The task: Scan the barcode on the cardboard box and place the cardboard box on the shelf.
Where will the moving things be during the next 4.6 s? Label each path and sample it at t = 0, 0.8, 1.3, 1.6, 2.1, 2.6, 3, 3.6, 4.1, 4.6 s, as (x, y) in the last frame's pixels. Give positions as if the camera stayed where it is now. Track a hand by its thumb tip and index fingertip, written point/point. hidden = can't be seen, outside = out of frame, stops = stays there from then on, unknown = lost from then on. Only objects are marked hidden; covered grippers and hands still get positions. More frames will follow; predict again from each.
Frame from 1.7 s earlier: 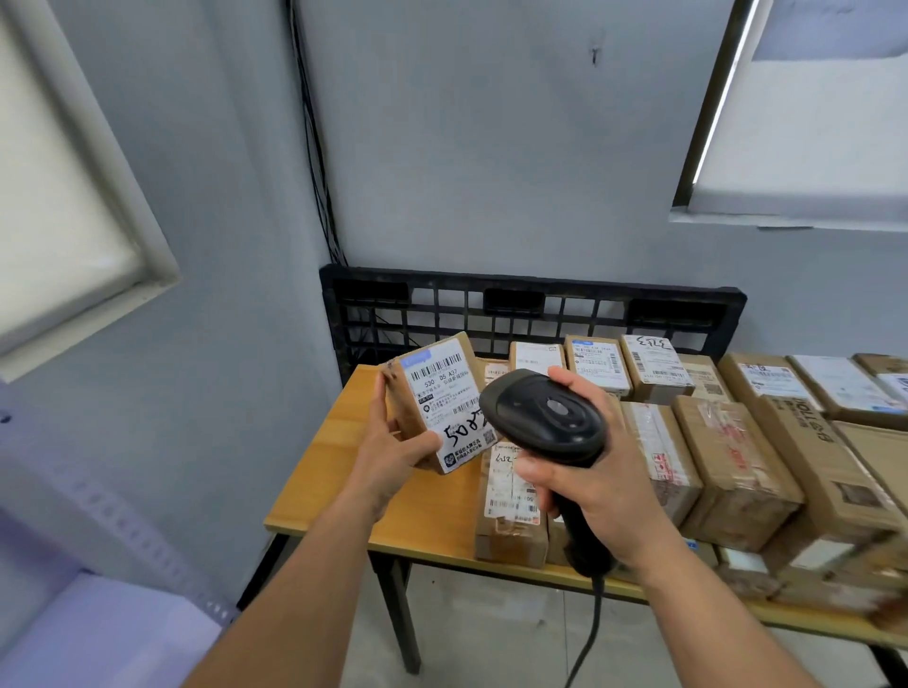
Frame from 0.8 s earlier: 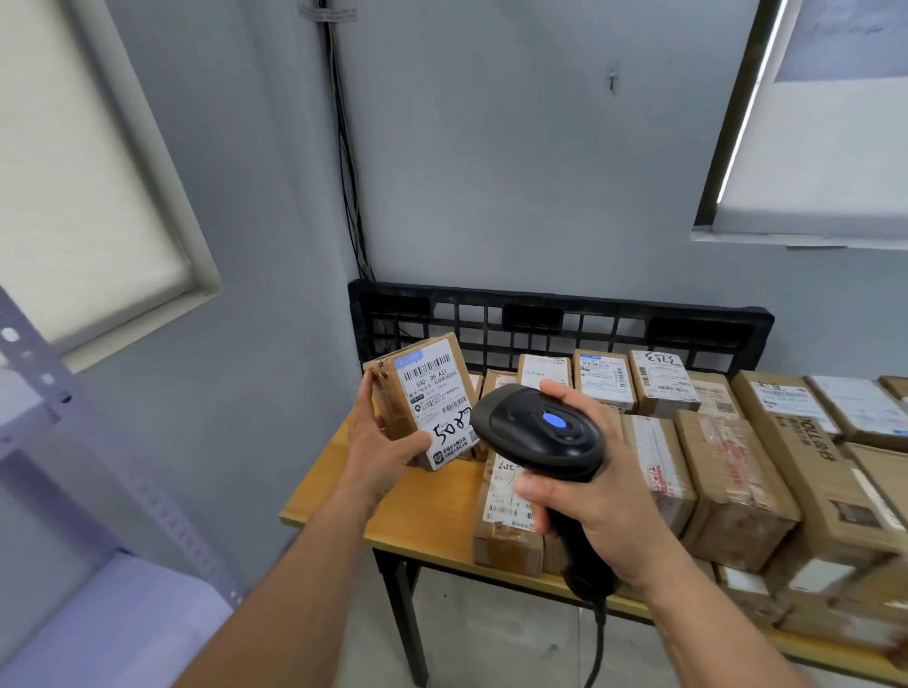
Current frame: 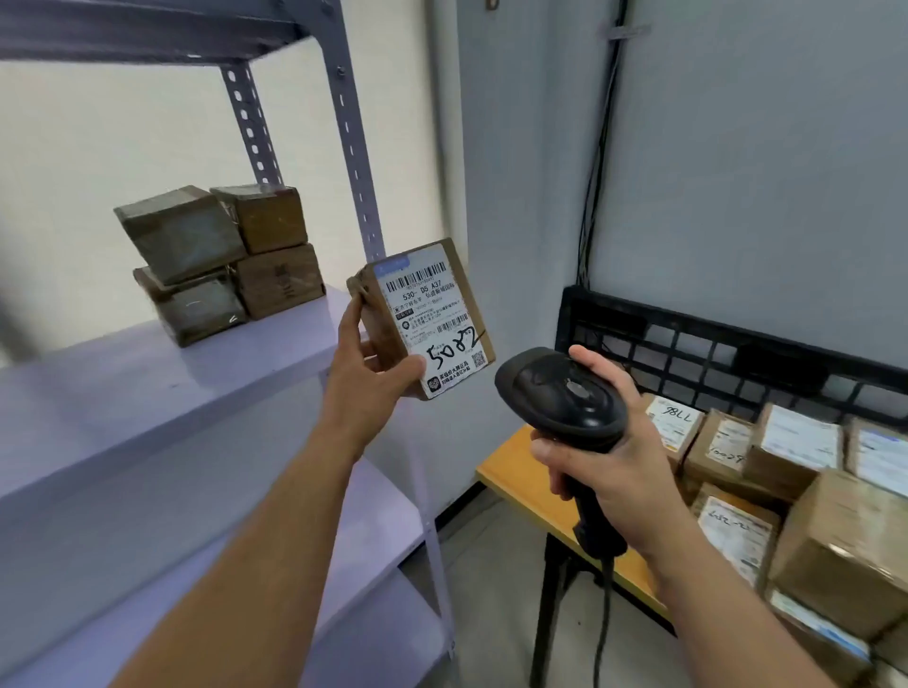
black barcode scanner: (566, 403) (303, 363) (268, 353) (268, 351) (312, 367) (463, 413) (641, 450) (765, 429) (755, 397) (764, 402)
cardboard box marked 5082: (423, 319) (118, 340) (122, 340) (137, 325) (124, 315) (130, 324) stops
left hand: (415, 362)/(367, 295) (63, 336)/(29, 305) (92, 348)/(53, 308) (102, 331)/(72, 296) (117, 316)/(48, 275) (356, 397)/(341, 373) (526, 451)/(512, 423) (642, 423)/(621, 393) (640, 416)/(627, 416) (637, 403)/(635, 412)
right hand: (533, 456)/(567, 356) (287, 411)/(291, 324) (255, 399)/(257, 317) (256, 396)/(256, 317) (295, 411)/(301, 332) (438, 464)/(457, 374) (607, 499)/(636, 403) (723, 463)/(768, 394) (717, 420)/(760, 369) (730, 427)/(772, 377)

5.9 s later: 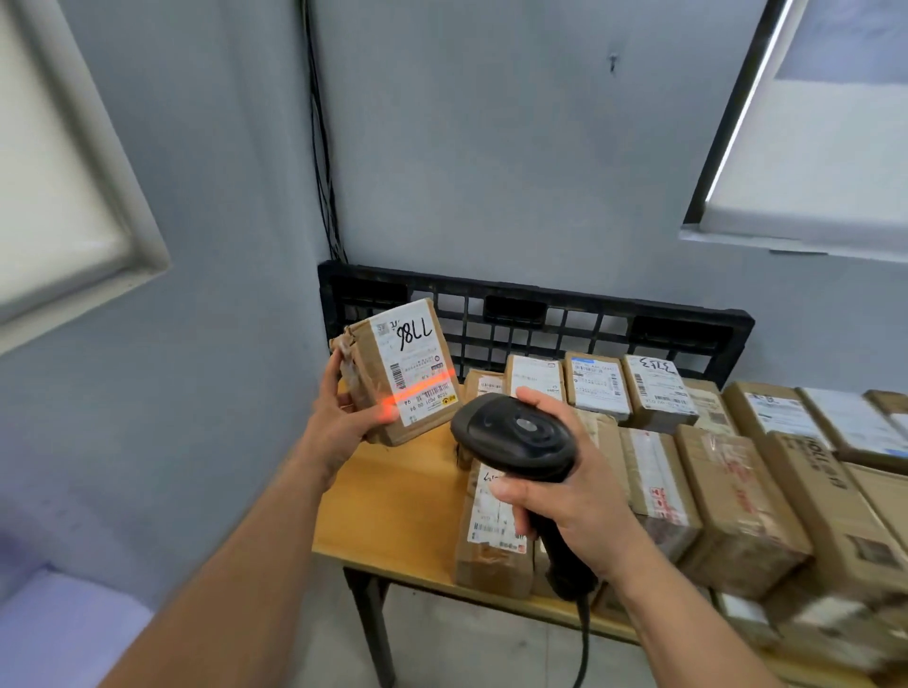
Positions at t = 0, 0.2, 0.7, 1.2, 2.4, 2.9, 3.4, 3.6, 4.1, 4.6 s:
black barcode scanner: (518, 441) (537, 481) (500, 556) outside hidden hidden hidden hidden outside (637, 562)
cardboard box marked 7786: (399, 370) (400, 388) (314, 435) outside hidden hidden hidden hidden hidden hidden
left hand: (400, 416)/(345, 348) (398, 441)/(334, 367) (312, 516)/(216, 418) outside unknown
right hand: (492, 496)/(511, 399) (509, 546)/(525, 433) (469, 634)/(489, 488) outside/(107, 572) unknown

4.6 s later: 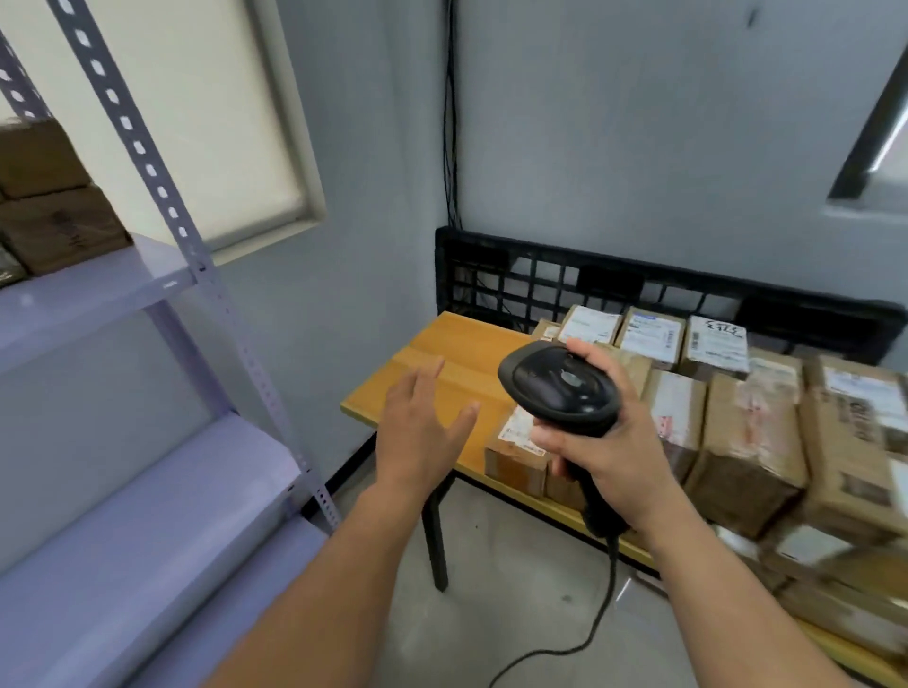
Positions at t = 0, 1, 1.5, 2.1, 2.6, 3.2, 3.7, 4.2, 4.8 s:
black barcode scanner: (563, 390) (729, 376) (679, 392) (650, 399) (642, 414) (503, 372) (190, 338) outside (19, 321)
cardboard box marked 5550: (631, 372) (597, 386) (543, 397) (519, 372) (503, 376) (368, 334) outside outside outside
left hand: (473, 398)/(438, 353) (642, 393)/(593, 355) (546, 425)/(513, 369) (520, 414)/(477, 336) (505, 420)/(452, 342) (366, 375)/(306, 309) outside outside outside
right hand: (527, 439)/(562, 345) (685, 409)/(737, 338) (636, 430)/(682, 350) (619, 448)/(643, 353) (597, 465)/(628, 368) (472, 430)/(501, 315) (177, 405)/(169, 287) outside (19, 377)/outside

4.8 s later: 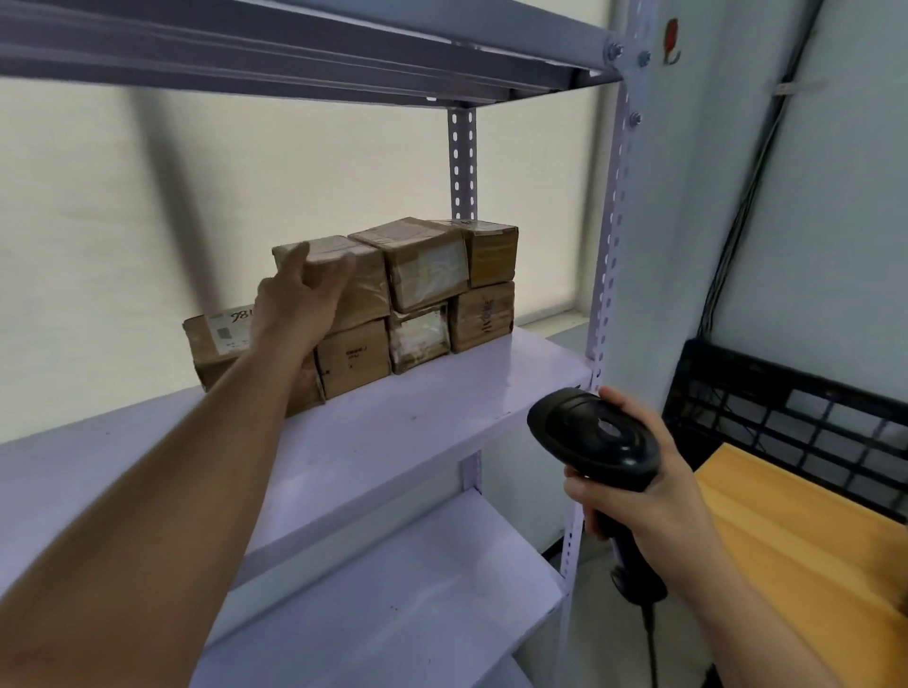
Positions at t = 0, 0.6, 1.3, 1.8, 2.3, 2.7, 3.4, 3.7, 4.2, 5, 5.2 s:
black barcode scanner: (597, 441) (616, 442) outside outside outside outside outside outside outside outside outside
left hand: (344, 254)/(304, 241) (352, 307)/(291, 240) (716, 540)/(659, 484) outside outside outside outside outside outside outside outside
right hand: (567, 494)/(594, 399) (586, 497)/(616, 400) outside outside outside outside outside outside outside outside outside

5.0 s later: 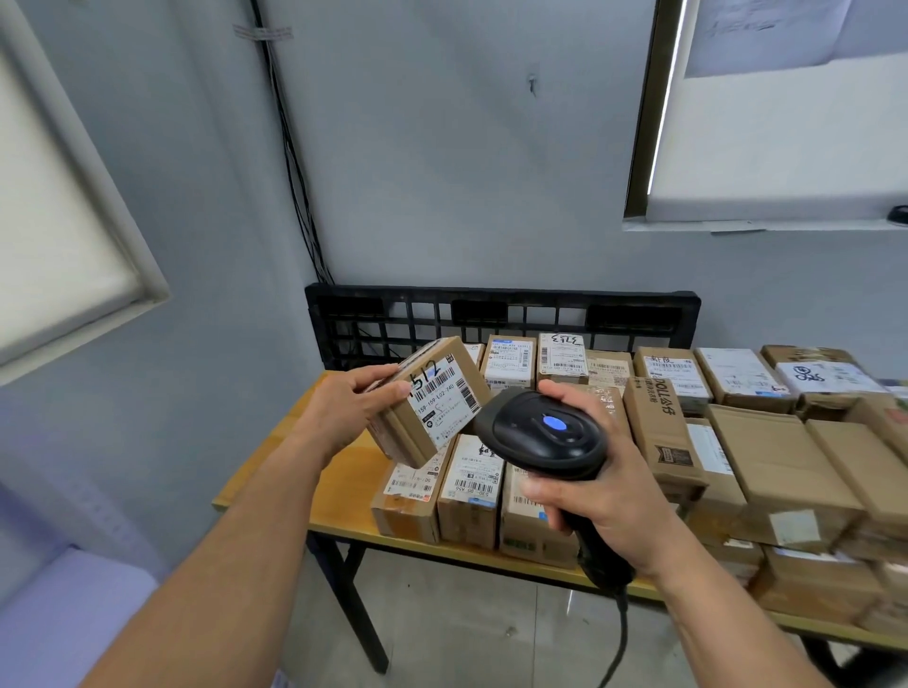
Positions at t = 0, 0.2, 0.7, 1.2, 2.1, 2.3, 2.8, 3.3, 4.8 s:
black barcode scanner: (545, 436) (538, 428) (361, 408) outside outside outside outside outside (634, 436)
cardboard box marked 2512 with white and red tape: (430, 400) (409, 381) (168, 342) outside outside outside outside outside outside
larger taped cardboard box with yellow-cornered label: (610, 407) (610, 407) (610, 407) hidden hidden hidden hidden hidden (587, 416)
left hand: (406, 381)/(402, 364) (380, 376)/(371, 348) (99, 362)/(91, 337) outside unknown
right hand: (525, 495)/(535, 390) (510, 488)/(529, 383) (346, 479)/(351, 354) outside outside outside outside outside (598, 478)/(634, 395)

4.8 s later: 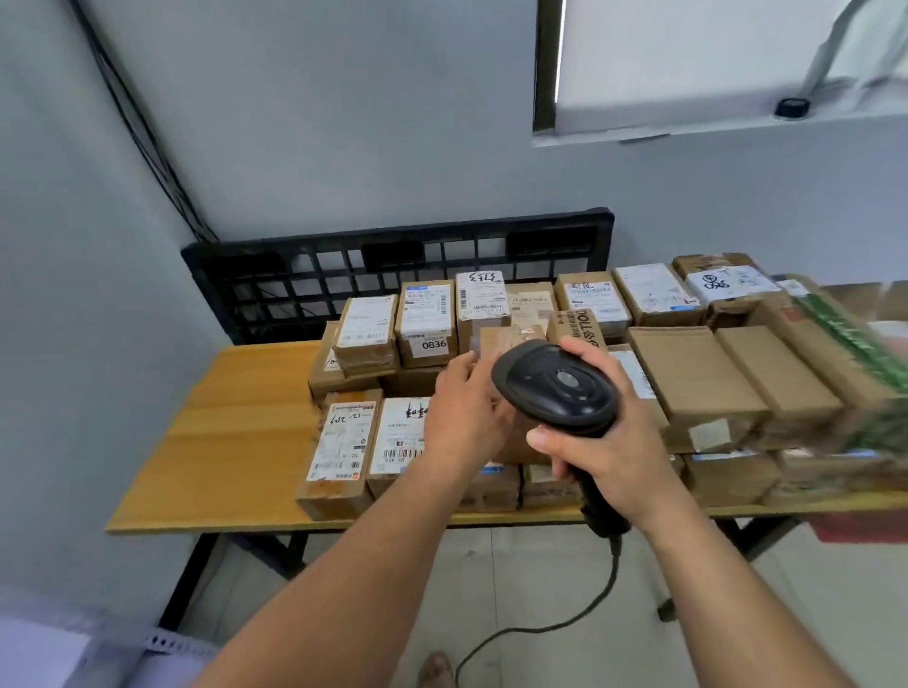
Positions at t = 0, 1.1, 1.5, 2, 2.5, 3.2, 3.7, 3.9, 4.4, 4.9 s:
black barcode scanner: (559, 389) (579, 388) (541, 400) (508, 428) (355, 479) outside hidden hidden hidden hidden
larger taped cardboard box with yellow-cornered label: (508, 372) (456, 365) (388, 336) (334, 352) (154, 422) hidden hidden hidden hidden hidden
left hand: (516, 393)/(502, 349) (453, 420)/(394, 337) (397, 403)/(318, 311) (349, 420)/(248, 324) (178, 498)/(33, 415) unknown
right hand: (526, 442)/(555, 342) (546, 437)/(577, 336) (513, 461)/(531, 349) (482, 495)/(493, 380) (338, 555)/(335, 419) unknown

